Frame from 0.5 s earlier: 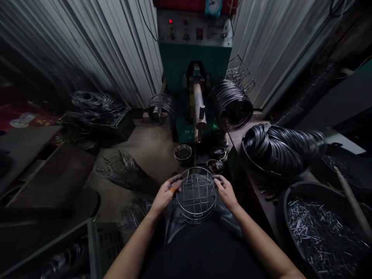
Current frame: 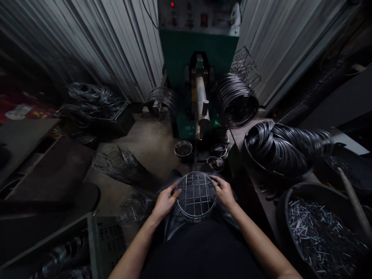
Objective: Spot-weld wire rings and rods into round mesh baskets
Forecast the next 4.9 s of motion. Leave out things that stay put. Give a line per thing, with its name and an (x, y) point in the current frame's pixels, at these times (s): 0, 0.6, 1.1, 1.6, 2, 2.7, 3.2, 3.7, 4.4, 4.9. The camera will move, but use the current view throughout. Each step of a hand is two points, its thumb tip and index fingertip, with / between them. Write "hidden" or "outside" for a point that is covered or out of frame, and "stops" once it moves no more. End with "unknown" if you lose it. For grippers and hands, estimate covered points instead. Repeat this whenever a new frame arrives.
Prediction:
round wire mesh basket: (196, 198) (196, 197) (195, 196) (196, 198) (195, 197) (195, 196) (203, 200) (199, 205) (200, 214) (199, 215)
thin wire ring: (196, 194) (196, 194) (195, 194) (197, 196) (196, 194) (195, 194) (204, 199) (199, 205) (201, 216) (200, 217)
handful of short metal rods: hidden hidden hidden hidden hidden hidden hidden (296, 214) (313, 230) (289, 219)
left hand: (181, 189)/(181, 181) (183, 197)/(179, 183) (191, 212)/(178, 182) (178, 184)/(174, 177) (185, 178)/(182, 174) (201, 172)/(198, 172) (214, 180)/(209, 179) (209, 188)/(208, 181) (212, 199)/(212, 185) (211, 201)/(208, 186)
right hand: (212, 181)/(208, 177) (211, 183)/(208, 178) (212, 189)/(211, 181) (214, 188)/(212, 182) (214, 190)/(215, 180) (270, 197)/(269, 196) (291, 209)/(297, 215) (289, 212)/(291, 211) (305, 217)/(307, 220) (282, 218)/(285, 218)

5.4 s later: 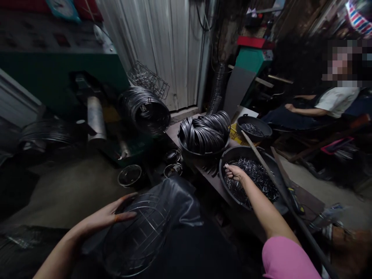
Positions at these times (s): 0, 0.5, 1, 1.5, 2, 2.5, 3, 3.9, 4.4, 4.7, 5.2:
round wire mesh basket: (137, 234) (132, 240) (129, 233) (117, 220) (123, 191) (132, 203) (123, 207) (127, 207) (121, 187) (124, 180) (126, 175)
thin wire ring: (134, 236) (130, 243) (129, 234) (118, 221) (123, 191) (132, 203) (123, 206) (127, 207) (121, 186) (124, 179) (126, 173)
handful of short metal rods: (228, 170) (180, 185) (183, 179) (180, 187) (143, 182) (149, 191) (146, 190) (137, 200) (129, 188) (132, 179) (132, 176)
left hand: (136, 212)/(139, 196) (123, 213)/(126, 206) (114, 221)/(128, 203) (112, 223)/(110, 194) (114, 206)/(112, 183) (124, 213)/(126, 189) (124, 209)/(124, 186) (127, 214)/(124, 194) (119, 197)/(114, 177) (121, 187)/(117, 169) (120, 182)/(117, 165)
right hand: (221, 167)/(224, 169) (177, 185)/(177, 181) (181, 174)/(184, 174) (175, 188)/(177, 186) (141, 194)/(141, 188) (143, 194)/(143, 194) (141, 199)/(144, 191) (135, 202)/(131, 204) (127, 195)/(119, 192) (130, 183)/(123, 185) (130, 180)/(124, 181)

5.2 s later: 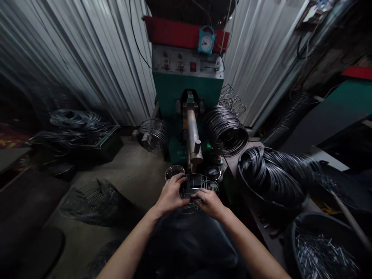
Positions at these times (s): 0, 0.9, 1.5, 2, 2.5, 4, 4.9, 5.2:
round wire mesh basket: (193, 193) (183, 256) (187, 247) (190, 242) (188, 247) (187, 253) stops
thin wire ring: (193, 191) (183, 254) (188, 246) (191, 241) (188, 247) hidden hidden hidden
handful of short metal rods: (197, 198) (228, 231) (249, 201) hidden hidden hidden hidden hidden
thin wire ring: hidden hidden hidden hidden (251, 165) (187, 247) stops
left hand: (187, 198)/(188, 179) (187, 230)/(188, 215) unknown
right hand: (195, 200)/(190, 199) (225, 235)/(222, 234) (247, 193)/(246, 191) (252, 169)/(252, 168) (252, 167)/(254, 168) (208, 237)/(205, 228) (209, 244)/(208, 246) (209, 238)/(210, 241)

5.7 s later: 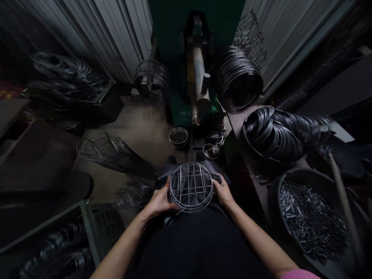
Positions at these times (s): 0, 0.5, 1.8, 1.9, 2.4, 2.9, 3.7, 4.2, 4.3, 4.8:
handful of short metal rods: hidden hidden hidden hidden hidden hidden (221, 167) (227, 173) (228, 172) (208, 158)
thin wire ring: (191, 184) (191, 185) (191, 185) (192, 186) (192, 185) (191, 185) (192, 161) (193, 148) (187, 146) (166, 148)
right hand: (211, 178)/(211, 175) (209, 179)/(207, 174) (210, 177)/(214, 184) (210, 177)/(214, 184) (210, 175)/(212, 182) (209, 176)/(210, 181) (221, 166)/(221, 163) (227, 167)/(227, 165) (227, 166)/(226, 164) (201, 156)/(198, 152)

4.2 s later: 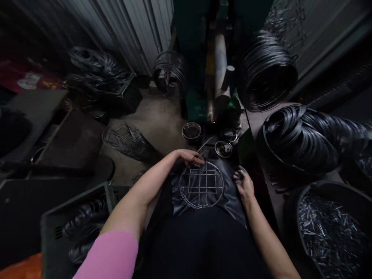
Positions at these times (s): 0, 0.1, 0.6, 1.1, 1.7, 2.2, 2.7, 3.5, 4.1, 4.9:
handful of short metal rods: (239, 176) (240, 176) (221, 159) (226, 161) (234, 162) hidden hidden hidden hidden hidden
thin wire ring: (206, 147) (200, 145) (179, 144) (182, 157) (200, 163) (201, 183) stops
left hand: (204, 164)/(204, 165) (204, 164)/(204, 163) (200, 154)/(201, 145) (204, 181)/(217, 174) (178, 154)/(188, 163) (188, 173)/(188, 165) (188, 173)/(188, 165) (187, 176)/(188, 168) (195, 200)/(185, 168) (206, 168)/(206, 165)
right hand: (240, 170)/(240, 167) (240, 170)/(239, 167) (213, 157)/(211, 152) (203, 144)/(197, 136) (226, 158)/(221, 153) (226, 184)/(218, 181) (226, 185)/(219, 181) (220, 184)/(219, 173) (215, 196)/(220, 173) (217, 196)/(221, 174)

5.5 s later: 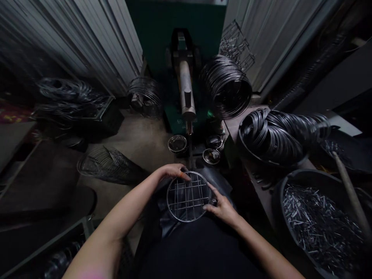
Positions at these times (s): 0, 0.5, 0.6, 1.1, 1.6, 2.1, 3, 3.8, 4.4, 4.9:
round wire mesh basket: (189, 197) (188, 202) (187, 204) (181, 190) (182, 166) (184, 164) (188, 165) (191, 166) (190, 165) (187, 154)
handful of short metal rods: hidden (224, 186) (220, 183) (232, 178) (231, 179) (229, 171) (202, 160) (200, 168) (198, 168) (196, 157)
thin wire ring: (189, 196) (187, 202) (186, 203) (183, 187) (184, 167) (184, 165) (189, 165) (191, 167) (190, 165) (188, 155)
left hand: (191, 181)/(190, 180) (187, 186)/(189, 179) (186, 187)/(188, 178) (173, 192)/(174, 167) (174, 173)/(175, 154) (176, 170)/(173, 152) (183, 172)/(184, 154) (184, 173)/(183, 154) (183, 171)/(182, 153) (183, 159)/(181, 142)
right hand: (204, 208)/(206, 182) (220, 186)/(218, 180) (219, 184)/(220, 179) (232, 172)/(233, 174) (230, 172)/(231, 171) (225, 167)/(225, 165) (200, 164)/(196, 162) (197, 169)/(190, 170) (195, 173)/(190, 169) (191, 160)/(189, 159)

